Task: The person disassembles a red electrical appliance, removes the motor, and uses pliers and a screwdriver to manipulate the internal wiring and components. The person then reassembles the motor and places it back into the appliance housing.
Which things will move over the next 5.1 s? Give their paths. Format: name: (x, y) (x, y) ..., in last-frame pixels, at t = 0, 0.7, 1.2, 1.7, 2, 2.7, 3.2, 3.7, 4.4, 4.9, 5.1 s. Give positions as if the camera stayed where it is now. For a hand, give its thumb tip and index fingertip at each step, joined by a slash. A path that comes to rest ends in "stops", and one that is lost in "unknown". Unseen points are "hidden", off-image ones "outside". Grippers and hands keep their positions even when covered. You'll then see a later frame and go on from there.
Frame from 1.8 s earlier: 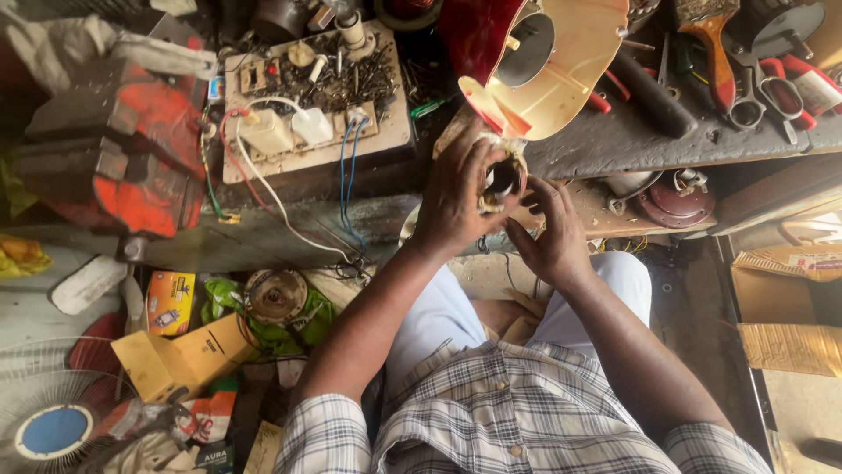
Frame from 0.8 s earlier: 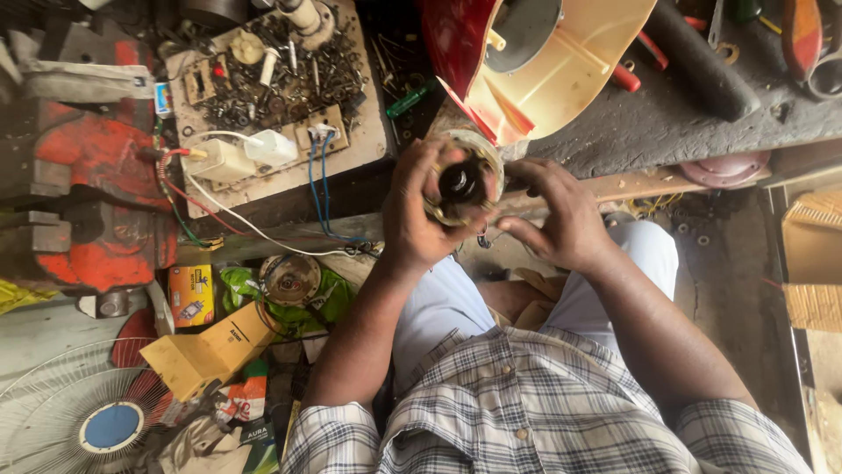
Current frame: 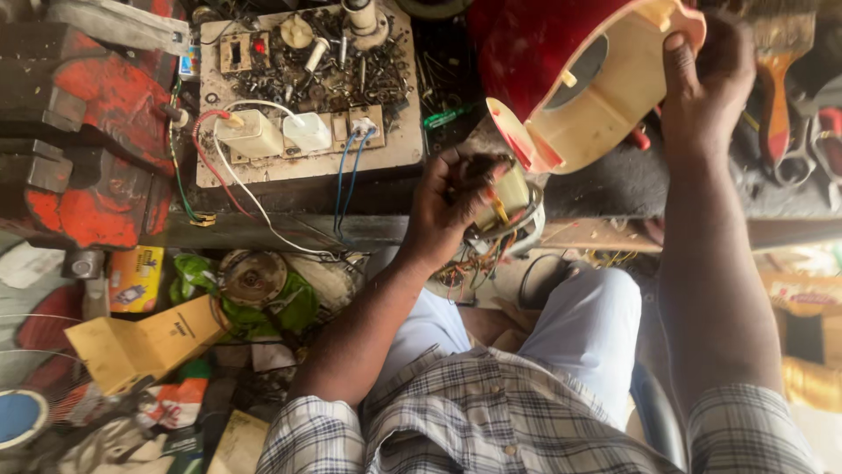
electric motor with wires: (500, 200) (546, 164) (543, 138) (546, 143) (517, 140) (506, 150) (504, 152) (506, 153) (518, 167) stops
red and cream appliance housing: (579, 72) (734, 14) (689, 20) (641, 27) (677, 35) stops
left hand: (489, 193)/(477, 151) (543, 142)/(534, 114) (542, 98)/(548, 112) (554, 114)/(533, 117) (506, 87)/(508, 93) (476, 100)/(505, 100) (474, 109)/(501, 102) (479, 109)/(507, 103) (538, 175)/(544, 148) (532, 175)/(536, 136) (531, 175)/(538, 135)
right hand: (672, 41)/(691, 18) outside unknown

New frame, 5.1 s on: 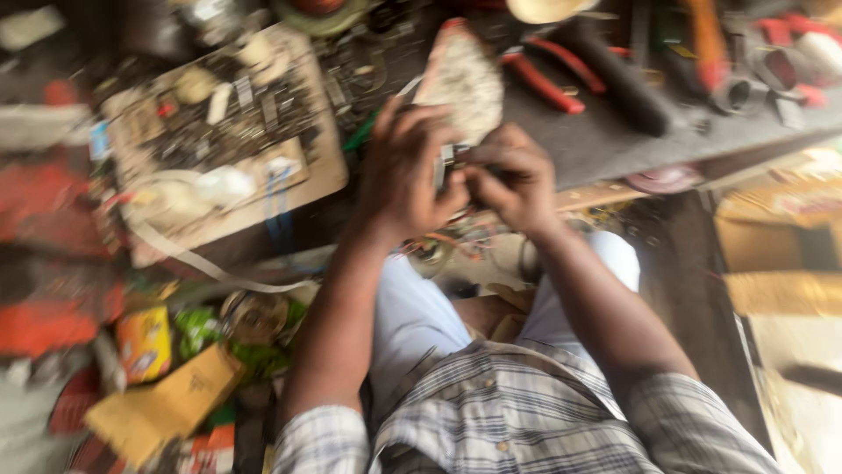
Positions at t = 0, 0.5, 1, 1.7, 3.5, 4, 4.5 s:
left hand: (459, 173)/(454, 132) (459, 173)/(455, 135) (460, 173)/(456, 136) (461, 171)/(453, 155) (459, 172)/(457, 153) (454, 166)/(451, 153) (451, 165)/(449, 154)

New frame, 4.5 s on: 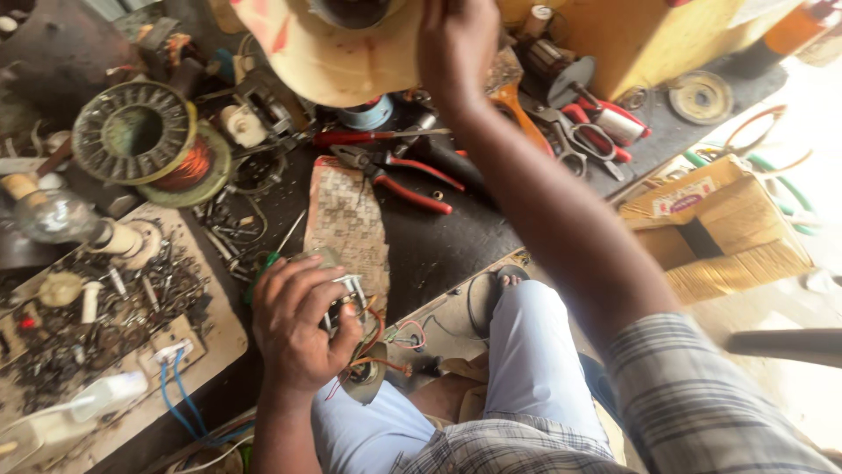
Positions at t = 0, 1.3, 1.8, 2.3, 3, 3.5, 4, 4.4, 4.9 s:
electric motor with wires: (337, 292) (335, 296) (336, 291) (339, 294) (347, 303) (358, 285) (357, 289) (344, 298) (337, 305)
red and cream appliance housing: hidden (355, 125) (355, 125) (355, 125) (355, 125) (394, 109) (386, 110) (432, 53) (474, 6)
left hand: (347, 300)/(343, 289) (344, 298)/(338, 287) (343, 299)/(338, 290) (349, 299)/(341, 290) (358, 299)/(350, 290) (397, 292)/(390, 280) (393, 291)/(384, 275) (375, 296)/(359, 276) (353, 292)/(344, 281)

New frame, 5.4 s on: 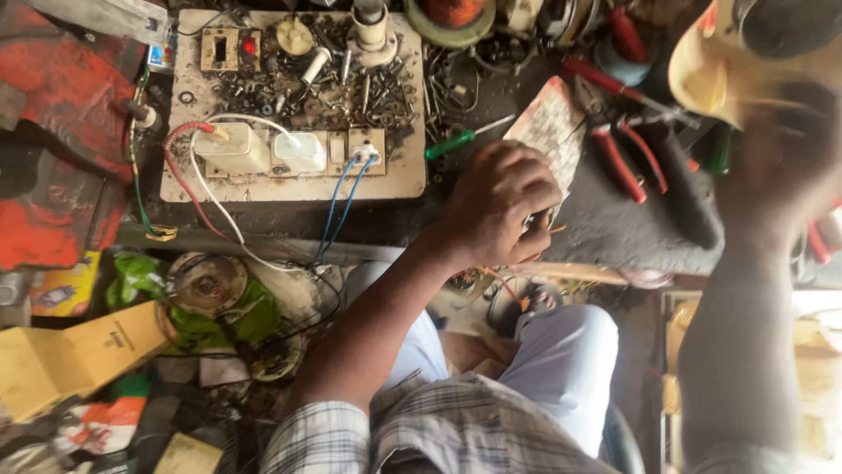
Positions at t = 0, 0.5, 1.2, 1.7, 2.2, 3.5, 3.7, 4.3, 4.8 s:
electric motor with wires: (521, 213) (518, 218) (523, 207) (531, 197) (523, 209) (527, 192) stops
red and cream appliance housing: (763, 53) (787, 62) stops
small green-handled screwdriver: (460, 140) (460, 140) (660, 81) (706, 256) (639, 288) (540, 242) (538, 246) (531, 245) (517, 248)
left hand: (547, 224)/(552, 198) (542, 226)/(550, 202) (545, 215)/(550, 194) (566, 220)/(571, 181) (563, 212)/(562, 178) (523, 217)/(515, 205) stops
right hand: (734, 117)/(743, 101) (470, 140)/(451, 130) (631, 106)/(686, 31) (699, 290)/(695, 279) (636, 309)/(648, 276) (548, 277)/(548, 248) (549, 277)/(546, 249) (542, 280)/(534, 249) (526, 288)/(526, 250)

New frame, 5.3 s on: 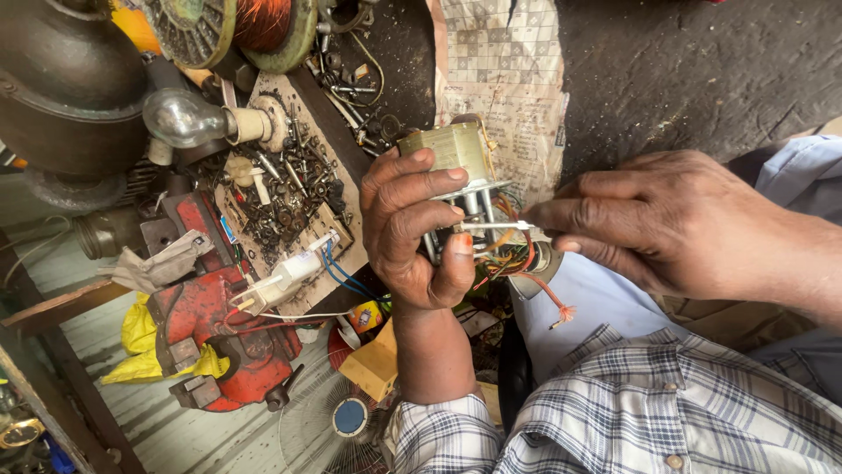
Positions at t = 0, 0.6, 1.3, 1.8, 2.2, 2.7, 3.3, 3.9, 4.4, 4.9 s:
electric motor with wires: (458, 184) (462, 186) (464, 190) (456, 189) (456, 197) (466, 205) (452, 201) (465, 198) (458, 215) (446, 207)
small green-handled screwdriver: (526, 225) (513, 234) (512, 235) (522, 196) (551, 186) (559, 175) (561, 178) (562, 183) (568, 182) (629, 171)
left hand: (462, 233)/(453, 219) (466, 237)/(456, 223) (471, 242)/(459, 224) (457, 211)/(454, 193) (462, 204)/(459, 190) (468, 184)/(459, 181) (462, 196)/(460, 194) (465, 191)/(464, 191) (447, 218)/(462, 189) (450, 234)/(453, 182)
right hand: (571, 258)/(537, 219) (560, 261)/(520, 221) (569, 254)/(516, 218) (544, 223)/(523, 187) (549, 209)/(530, 175) (557, 200)/(537, 161) (552, 199)/(532, 164) (549, 206)/(529, 171) (549, 207)/(535, 174) (622, 190)/(626, 152)

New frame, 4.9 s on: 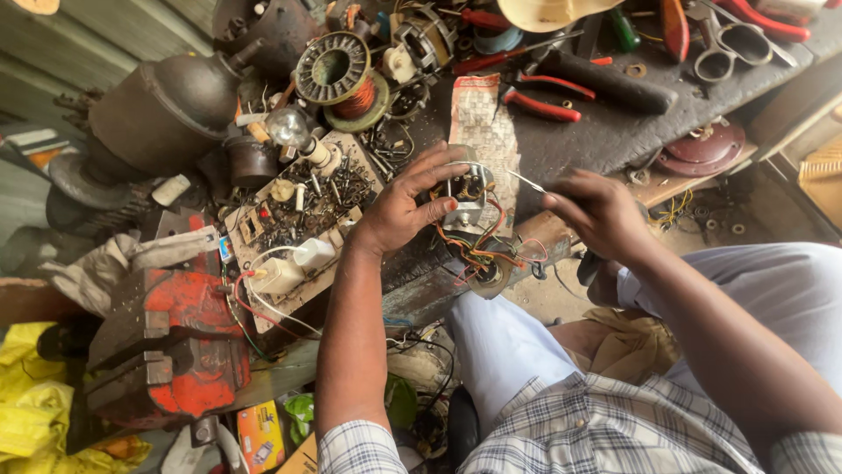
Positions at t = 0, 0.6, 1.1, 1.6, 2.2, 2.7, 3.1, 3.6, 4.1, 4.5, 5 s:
electric motor with wires: (460, 187) (479, 192) (473, 193) stops
small green-handled screwdriver: (550, 195) (559, 210) (521, 191) (518, 192) (526, 194) (521, 193) (535, 191) (527, 198) (534, 197) (514, 184) (503, 179)
left hand: (459, 206)/(468, 171) (495, 198)/(479, 157) (493, 203)/(477, 161) (494, 203)/(478, 161) (495, 202)/(480, 162) (495, 203)/(481, 161) (495, 203)/(480, 160) (490, 203)/(475, 160) (469, 168)/(476, 157) (472, 168)/(476, 158) (468, 163)/(470, 155)
right hand: (548, 202)/(547, 188) (561, 228)/(551, 197) (533, 213)/(521, 186) (530, 211)/(515, 186) (532, 210)/(520, 185) (530, 211)/(516, 185) (530, 199)/(521, 182) (530, 211)/(522, 186) (532, 208)/(521, 183) (524, 204)/(513, 183) (524, 204)/(507, 175)

